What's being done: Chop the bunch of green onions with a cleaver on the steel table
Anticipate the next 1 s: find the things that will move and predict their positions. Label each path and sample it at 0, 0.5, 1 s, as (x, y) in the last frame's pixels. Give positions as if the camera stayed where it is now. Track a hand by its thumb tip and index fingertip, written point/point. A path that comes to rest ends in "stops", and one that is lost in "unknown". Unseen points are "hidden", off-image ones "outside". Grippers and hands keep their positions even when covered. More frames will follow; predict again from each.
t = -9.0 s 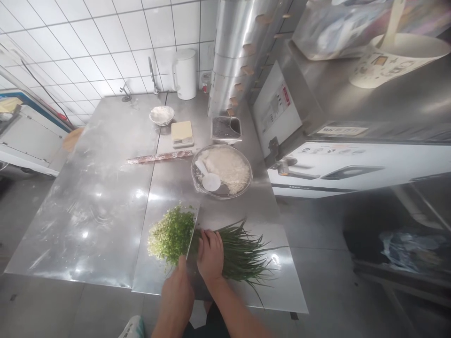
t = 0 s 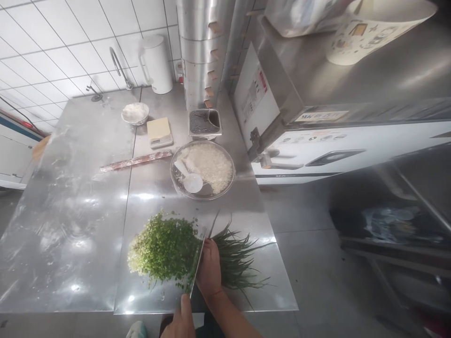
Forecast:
steel cleaver: (197, 266) (193, 231) (195, 240)
left hand: (181, 313)/(186, 293) (184, 276)/(186, 263) (184, 281)/(189, 268)
right hand: (200, 252)/(197, 244) (206, 240)/(202, 234) (205, 254)/(205, 243)

